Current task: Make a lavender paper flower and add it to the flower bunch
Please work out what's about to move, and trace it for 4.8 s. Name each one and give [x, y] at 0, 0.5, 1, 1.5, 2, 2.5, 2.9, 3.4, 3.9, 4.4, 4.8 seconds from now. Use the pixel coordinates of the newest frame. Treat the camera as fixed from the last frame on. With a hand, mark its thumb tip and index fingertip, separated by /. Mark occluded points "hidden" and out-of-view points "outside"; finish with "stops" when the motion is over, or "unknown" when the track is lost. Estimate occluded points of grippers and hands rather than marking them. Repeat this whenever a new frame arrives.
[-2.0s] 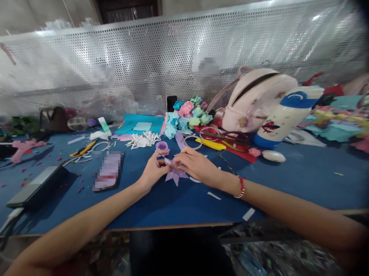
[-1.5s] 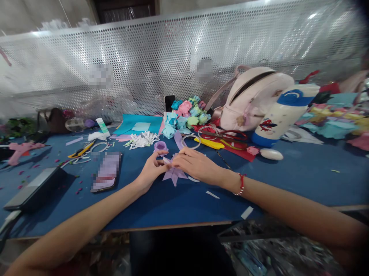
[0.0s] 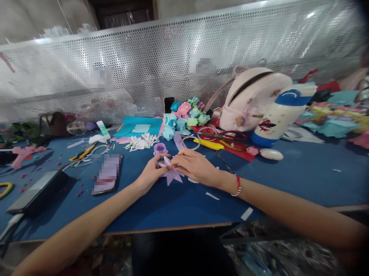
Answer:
lavender paper flower: [172, 172] [172, 174] [172, 174] [172, 174] [172, 174] [168, 165] [169, 165] [173, 172] [173, 174] stops
left hand: [176, 166]/[171, 156] [177, 172]/[172, 158] [175, 170]/[172, 158] [175, 170]/[171, 158] [176, 170]/[171, 158] [168, 162]/[163, 153] [169, 162]/[166, 157] [174, 166]/[172, 165] [175, 168]/[173, 157] stops
right hand: [174, 167]/[173, 167] [176, 170]/[170, 174] [174, 171]/[171, 171] [174, 171]/[171, 171] [174, 170]/[172, 171] [179, 157]/[175, 161] [185, 143]/[184, 151] [175, 163]/[176, 160] [173, 167]/[173, 167] [174, 168]/[173, 168] [174, 168]/[173, 170]

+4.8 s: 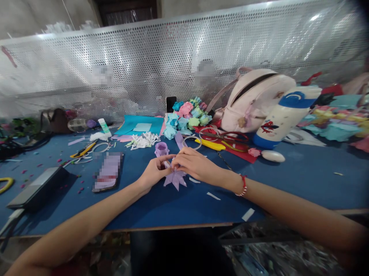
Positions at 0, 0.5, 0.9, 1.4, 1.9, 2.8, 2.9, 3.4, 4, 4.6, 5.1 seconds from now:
lavender paper flower: [175, 175] [175, 175] [175, 176] [175, 172] [174, 169] [172, 166] [171, 165] [173, 167] [174, 168] stops
white tape backing strip: hidden hidden hidden hidden hidden [181, 155] [190, 146] hidden hidden hidden hidden
left hand: [179, 170]/[178, 157] [179, 169]/[178, 157] [178, 171]/[179, 158] [176, 166]/[175, 154] [174, 166]/[173, 151] [171, 162]/[169, 150] [170, 161]/[168, 151] [173, 162]/[171, 152] [174, 162]/[172, 152] stops
right hand: [177, 167]/[175, 169] [177, 167]/[175, 169] [179, 168]/[175, 172] [179, 167]/[178, 168] [180, 164]/[179, 164] [185, 150]/[183, 154] [191, 141]/[188, 146] [183, 152]/[183, 154] [181, 155]/[179, 154] [181, 162]/[179, 161] [180, 162]/[179, 162]

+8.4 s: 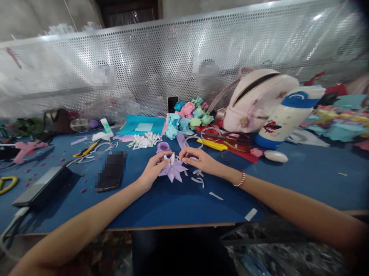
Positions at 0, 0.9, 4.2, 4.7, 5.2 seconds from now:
left hand: [172, 160]/[173, 154] [175, 163]/[174, 154] [171, 159]/[167, 151] stops

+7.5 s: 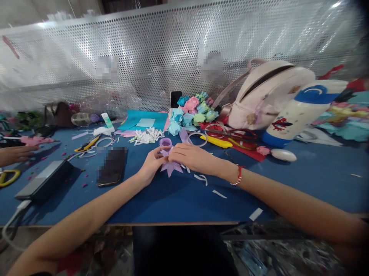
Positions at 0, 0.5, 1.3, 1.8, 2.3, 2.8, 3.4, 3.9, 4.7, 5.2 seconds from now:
left hand: [173, 159]/[171, 149] [174, 160]/[171, 148] [177, 160]/[172, 149] [174, 155]/[169, 148] [176, 156]/[173, 152] [177, 156]/[176, 154] [177, 154]/[176, 154] [177, 155]/[175, 149] [176, 157]/[171, 146] [178, 160]/[172, 147]
right hand: [175, 159]/[171, 163] [174, 159]/[172, 162] [181, 157]/[175, 162] [199, 130]/[191, 136] [177, 153]/[176, 150] [178, 153]/[179, 149] [178, 153]/[179, 148] [179, 152]/[179, 147] [178, 153]/[179, 145] [178, 156]/[175, 154]

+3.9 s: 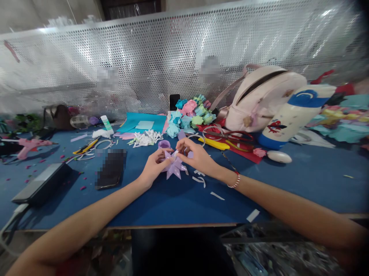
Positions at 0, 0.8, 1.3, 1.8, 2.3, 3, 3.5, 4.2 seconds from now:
right hand: [177, 154]/[178, 150] [177, 155]/[177, 148] [176, 158]/[174, 156] [177, 159]/[173, 159] [176, 160]/[172, 159] [176, 161]/[171, 160] [176, 160]/[175, 160] [175, 163]/[173, 163]

